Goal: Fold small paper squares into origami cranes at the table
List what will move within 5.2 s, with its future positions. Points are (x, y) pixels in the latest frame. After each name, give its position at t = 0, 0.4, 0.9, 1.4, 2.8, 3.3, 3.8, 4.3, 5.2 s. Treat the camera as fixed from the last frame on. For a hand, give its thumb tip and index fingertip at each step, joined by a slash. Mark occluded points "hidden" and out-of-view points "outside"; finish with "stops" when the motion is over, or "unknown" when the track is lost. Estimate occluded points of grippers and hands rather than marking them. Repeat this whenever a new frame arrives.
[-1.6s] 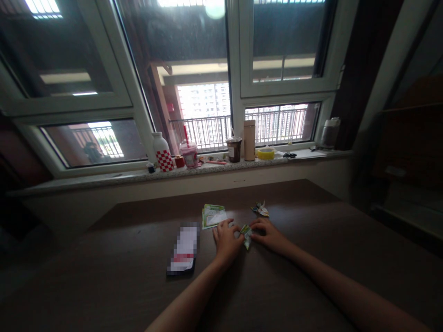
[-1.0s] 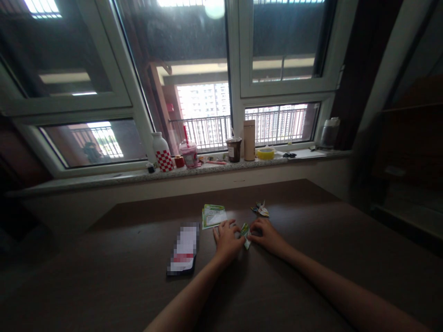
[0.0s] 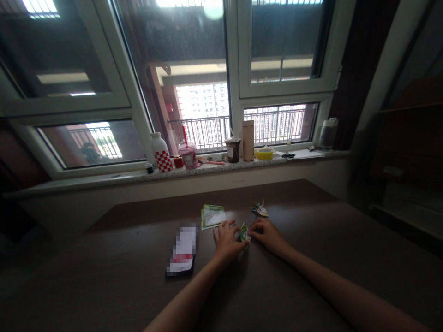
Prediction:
left hand: (247, 242)/(243, 232) (248, 242)/(243, 233) (249, 244)/(244, 234) (250, 244)/(245, 234) (239, 233)/(243, 231) (240, 233)/(243, 232) (241, 233)/(243, 232) stops

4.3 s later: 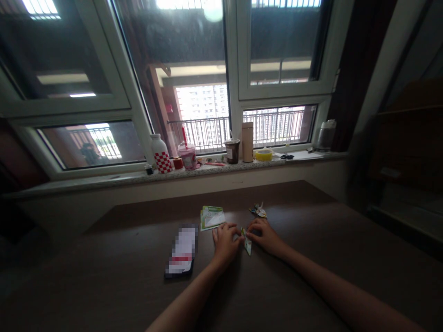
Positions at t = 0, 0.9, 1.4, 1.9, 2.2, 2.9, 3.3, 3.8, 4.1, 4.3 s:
right hand: (246, 234)/(247, 235) (248, 237)/(247, 236) (246, 237)/(248, 237) (244, 240)/(248, 237) (243, 244)/(247, 237) (246, 236)/(248, 237) (248, 232)/(247, 232) (247, 226)/(247, 228) (246, 232)/(248, 235) (246, 234)/(248, 236)

